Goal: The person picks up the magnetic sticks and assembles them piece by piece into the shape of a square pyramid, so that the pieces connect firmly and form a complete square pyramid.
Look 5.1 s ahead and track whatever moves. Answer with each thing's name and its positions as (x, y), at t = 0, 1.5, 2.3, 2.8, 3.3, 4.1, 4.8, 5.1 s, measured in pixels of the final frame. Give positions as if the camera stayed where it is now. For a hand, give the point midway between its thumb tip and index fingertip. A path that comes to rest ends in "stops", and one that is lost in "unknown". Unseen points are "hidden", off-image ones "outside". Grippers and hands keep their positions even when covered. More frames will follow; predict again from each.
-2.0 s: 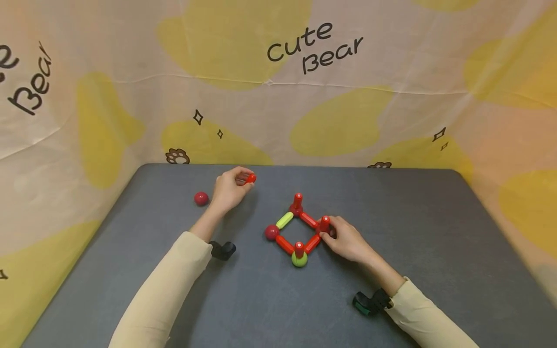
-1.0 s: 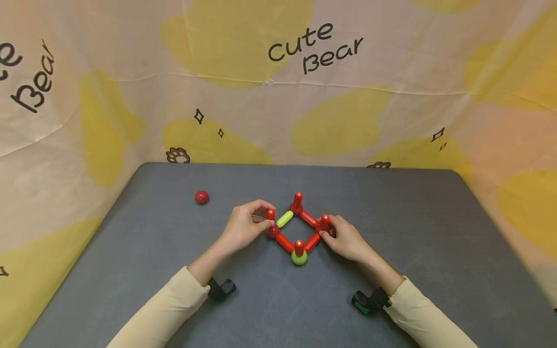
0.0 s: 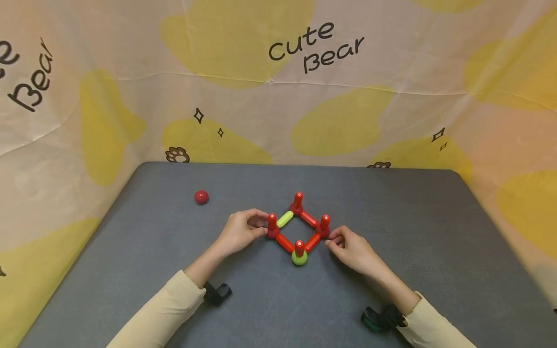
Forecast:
red magnetic stick: (272, 222) (278, 238) (284, 235) stops
left hand: (265, 226) (274, 242) (283, 237) (286, 235) (287, 233) (275, 212) (284, 207) (287, 213)
right hand: (325, 242) (314, 241) (311, 243) (304, 239) (303, 238) (320, 212) (311, 210) (307, 215)

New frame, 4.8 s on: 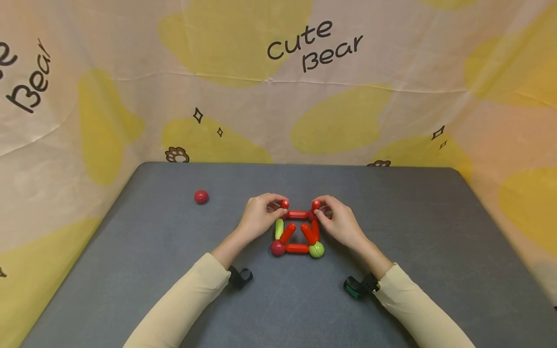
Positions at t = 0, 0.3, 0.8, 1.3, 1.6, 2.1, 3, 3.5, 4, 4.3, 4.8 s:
red magnetic ball: (201, 197) (201, 197) (201, 197) (201, 197) (201, 197) (201, 197) (201, 197) (201, 196) (208, 195) (226, 192) (268, 202)
left hand: (284, 207) (287, 213) (288, 216) (289, 216) (288, 216) (275, 210) (198, 185) (198, 191) (206, 191) (226, 190) (269, 202)
right hand: (311, 209) (306, 214) (303, 218) (303, 217) (307, 214) (318, 217) (313, 220) stops

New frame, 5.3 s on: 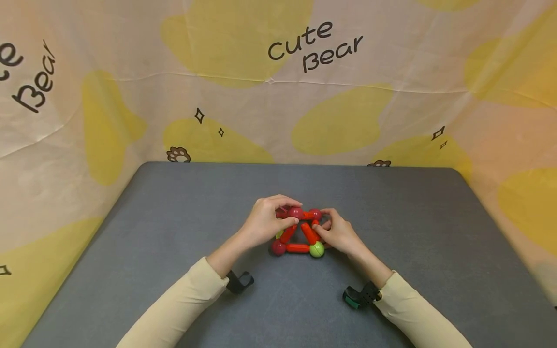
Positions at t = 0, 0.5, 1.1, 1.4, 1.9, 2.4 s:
left hand: (297, 214) (300, 219) (301, 218) (291, 215) (271, 230) (276, 227)
right hand: (313, 221) (313, 221) (313, 221) (316, 222) (315, 233) (316, 230)

